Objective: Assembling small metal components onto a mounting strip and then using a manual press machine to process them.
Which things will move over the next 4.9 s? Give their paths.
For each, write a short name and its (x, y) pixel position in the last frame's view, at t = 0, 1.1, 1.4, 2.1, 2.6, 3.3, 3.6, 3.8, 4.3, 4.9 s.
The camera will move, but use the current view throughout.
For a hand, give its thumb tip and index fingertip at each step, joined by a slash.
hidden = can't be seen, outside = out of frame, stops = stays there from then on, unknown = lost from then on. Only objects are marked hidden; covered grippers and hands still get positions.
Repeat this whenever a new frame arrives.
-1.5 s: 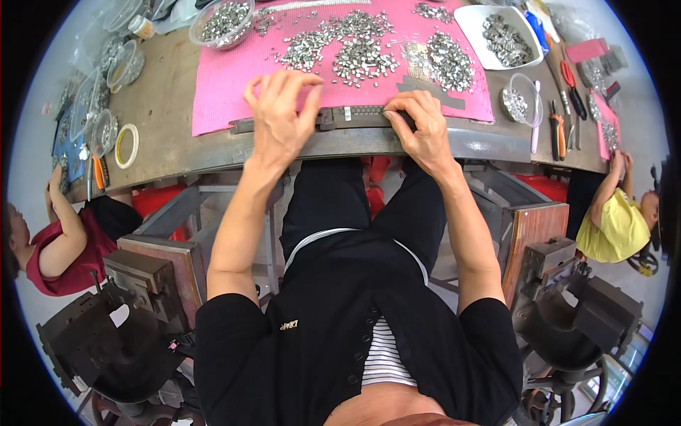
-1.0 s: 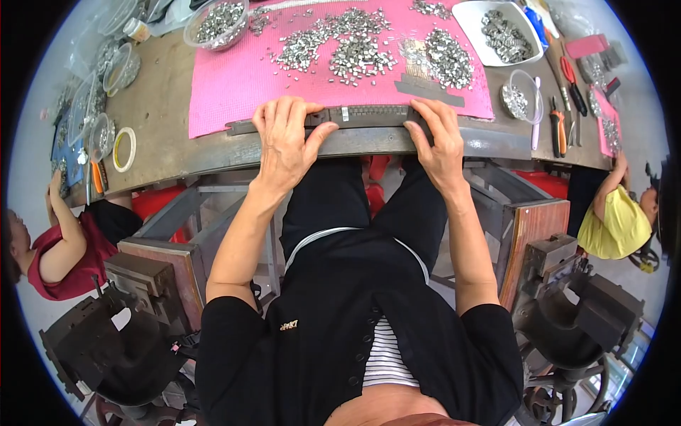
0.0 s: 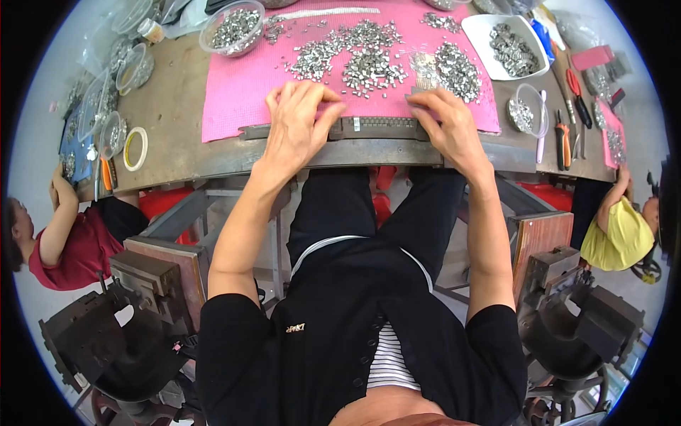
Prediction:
small silver metal link: hidden hidden hidden hidden hidden (383, 105) (380, 113) (373, 117) (371, 119) hidden
left hand: (343, 113)/(334, 101) (336, 96)/(331, 90) (342, 99)/(336, 93) (344, 96)/(340, 90) (345, 94)/(342, 91) (346, 91)/(345, 87) (351, 101)/(349, 95) (361, 123)/(359, 113) (360, 125)/(359, 115) (377, 126)/(376, 116)
right hand: (413, 114)/(411, 99) (405, 97)/(404, 90) (394, 98)/(400, 93) (377, 101)/(381, 97) (360, 99)/(364, 93) (388, 106)/(390, 100) (386, 118)/(388, 110) (379, 123)/(382, 115) (380, 123)/(380, 114) (402, 97)/(401, 92)

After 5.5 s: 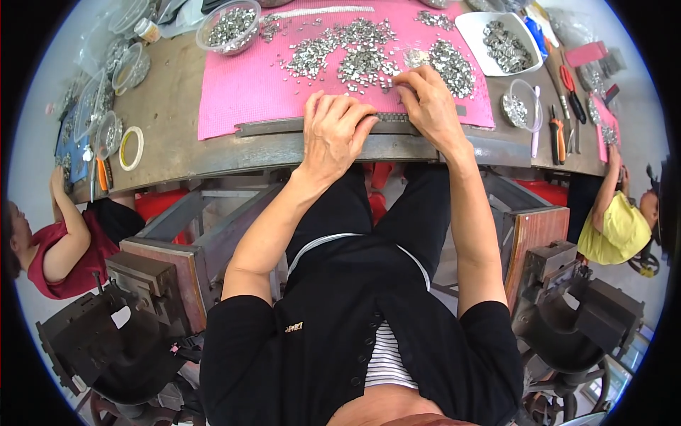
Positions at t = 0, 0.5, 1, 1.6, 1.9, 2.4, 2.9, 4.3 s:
small silver metal link: hidden (398, 101) (397, 84) (386, 114) (384, 114) hidden hidden hidden
left hand: (374, 120)/(370, 110) (376, 100)/(372, 94) (383, 90)/(378, 86) (374, 119)/(369, 111) (374, 119)/(371, 110) (382, 122)/(380, 112) (382, 120)/(382, 110) (345, 109)/(350, 93)
right hand: (401, 89)/(397, 81) (404, 101)/(405, 94) (401, 85)/(404, 81) (393, 115)/(396, 106) (390, 119)/(391, 110) (402, 114)/(401, 106) (403, 100)/(403, 95) (411, 100)/(404, 92)

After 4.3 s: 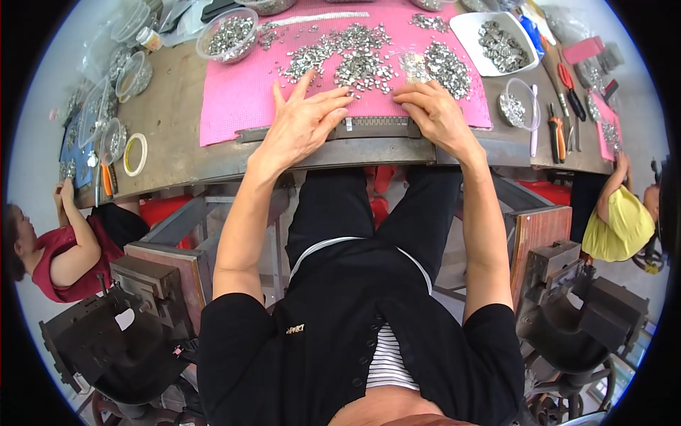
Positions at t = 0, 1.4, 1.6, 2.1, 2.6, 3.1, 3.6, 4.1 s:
left hand: (343, 113)/(347, 98) (335, 100)/(337, 92) (335, 101)/(334, 97) (340, 103)/(331, 98) (344, 102)/(335, 98) (382, 118)/(378, 111) (390, 125)/(390, 111) (266, 135)/(263, 124)
right hand: (408, 103)/(400, 95) (394, 92)/(395, 86) (394, 91)/(396, 86) (393, 92)/(397, 87) (393, 92)/(396, 87) (407, 113)/(408, 110) (407, 117)/(405, 113) (393, 123)/(396, 114)

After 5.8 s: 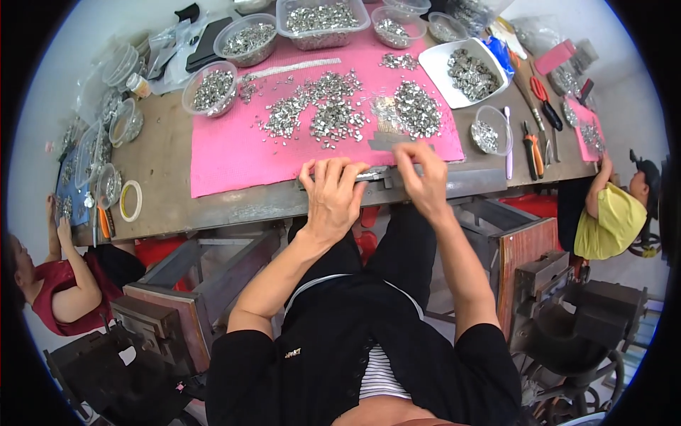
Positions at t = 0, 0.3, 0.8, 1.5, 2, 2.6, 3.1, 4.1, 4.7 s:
dark metal assembly jig with sliding strip: (364, 176) (347, 179) stops
left hand: (362, 180)/(360, 165) (348, 88)/(346, 82) (350, 86)/(348, 83) (353, 156)/(353, 150) (353, 153)/(352, 150) (351, 157)/(349, 154) (358, 166)/(357, 162) (347, 182)/(349, 146) (348, 182)/(349, 147)
right hand: (398, 152)/(398, 151) (362, 86)/(365, 83) (372, 109)/(373, 107) (376, 143)/(378, 138) (375, 169)/(378, 165) (375, 97)/(375, 94) (370, 94)/(375, 92) (366, 171)/(368, 166) (368, 174)/(367, 168)

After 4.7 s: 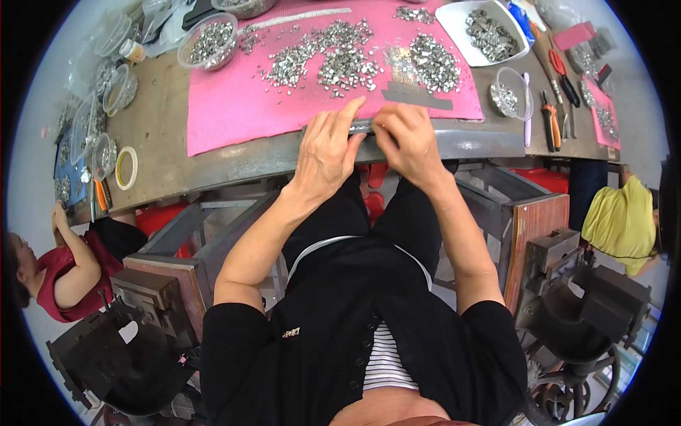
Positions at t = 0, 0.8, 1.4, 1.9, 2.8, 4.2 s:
dark metal assembly jig with sliding strip: (360, 128) (379, 125) (379, 125) (379, 125) (379, 125) (371, 128)
left hand: (358, 136)/(361, 97) (371, 88)/(377, 75) (382, 108)/(389, 88) (382, 93)/(382, 85) (368, 121)/(365, 117) (368, 133)/(370, 116)
right hand: (380, 128)/(379, 122) (395, 75)/(385, 57) (409, 117)/(403, 102) (414, 97)/(410, 91) (391, 97)/(395, 93) (389, 124)/(393, 118)

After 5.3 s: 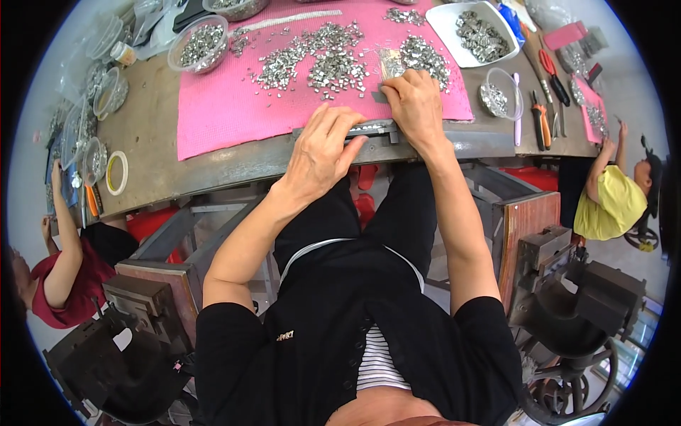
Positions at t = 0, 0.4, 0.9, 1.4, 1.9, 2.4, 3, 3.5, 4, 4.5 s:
dark metal assembly jig with sliding strip: (364, 130) (351, 129) (346, 130) (348, 129) (354, 132) (350, 135) (350, 135) (343, 131) stops
left hand: (357, 135)/(359, 117) (346, 138)/(346, 122) (334, 139)/(336, 125) (335, 138)/(338, 123) (334, 143)/(338, 130) (324, 135)/(324, 121) (253, 79)/(252, 74) (250, 74)/(243, 74) (265, 99)/(260, 96) (281, 118)/(279, 113)
right hand: (385, 87)/(386, 82) (382, 86)/(386, 84) (379, 101)/(382, 99) (376, 121)/(378, 117) (374, 134)/(375, 129) (390, 20)/(389, 17) (399, 80)/(400, 78) (386, 122)/(387, 118) stops

